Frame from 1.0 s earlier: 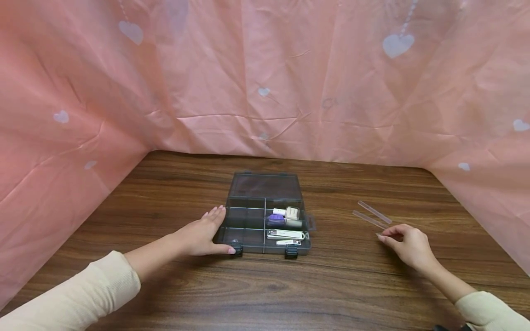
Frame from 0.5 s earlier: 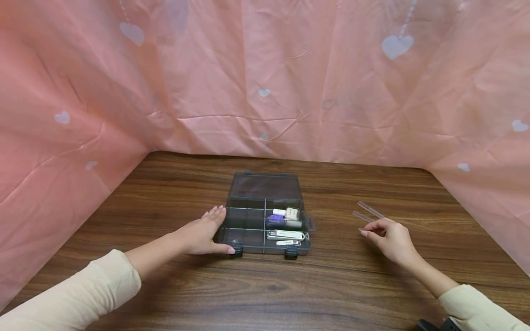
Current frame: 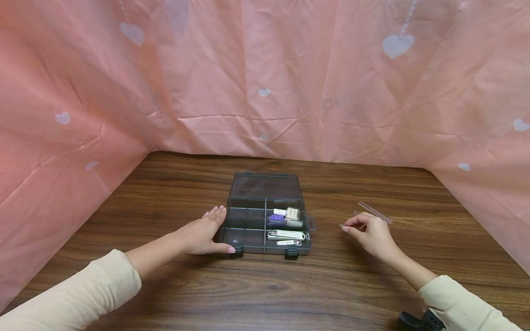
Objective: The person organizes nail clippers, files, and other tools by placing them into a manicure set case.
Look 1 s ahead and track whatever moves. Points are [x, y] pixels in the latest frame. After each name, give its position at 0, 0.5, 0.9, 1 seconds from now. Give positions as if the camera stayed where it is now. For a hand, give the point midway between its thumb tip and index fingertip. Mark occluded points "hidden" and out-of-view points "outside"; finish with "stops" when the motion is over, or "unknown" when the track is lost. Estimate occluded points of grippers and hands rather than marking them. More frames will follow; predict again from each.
small clear false nail tip: [341, 225] [328, 222] [311, 217] [305, 217]
right hand: [349, 228] [335, 223] [317, 218] [314, 218]

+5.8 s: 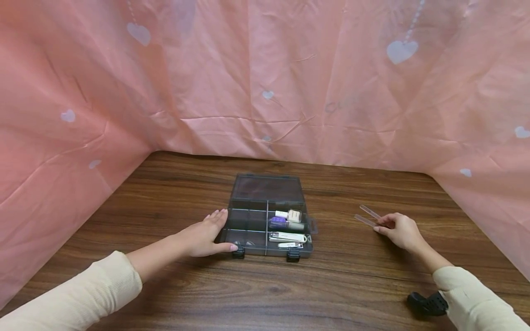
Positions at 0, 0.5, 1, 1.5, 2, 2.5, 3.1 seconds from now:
translucent glass nail file: [372, 223] [373, 224] [372, 223] [368, 220] [352, 213] [336, 208] [311, 207]
right hand: [382, 227] [385, 230] [385, 227] [378, 224] [363, 217] [346, 212] [323, 211]

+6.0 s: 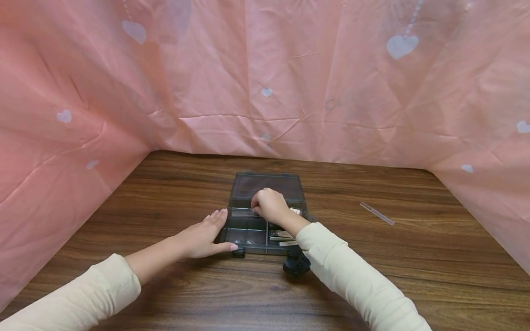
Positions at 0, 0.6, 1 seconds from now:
right hand: [258, 210] [264, 210] [278, 219]

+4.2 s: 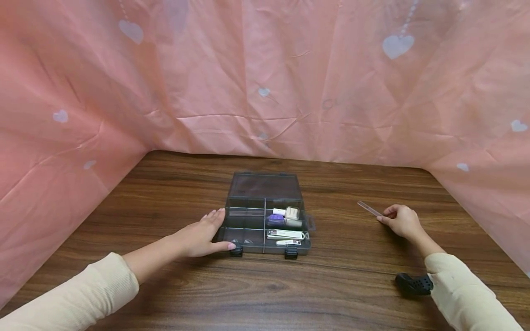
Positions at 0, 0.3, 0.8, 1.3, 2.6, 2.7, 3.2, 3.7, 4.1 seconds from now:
translucent glass nail file: [374, 211] [374, 212] [375, 210] [375, 209] [348, 211] [345, 210] [326, 210] [300, 208] [282, 206]
right hand: [387, 218] [388, 219] [390, 215] [388, 214] [364, 215] [361, 215] [342, 214] [317, 211] [298, 209]

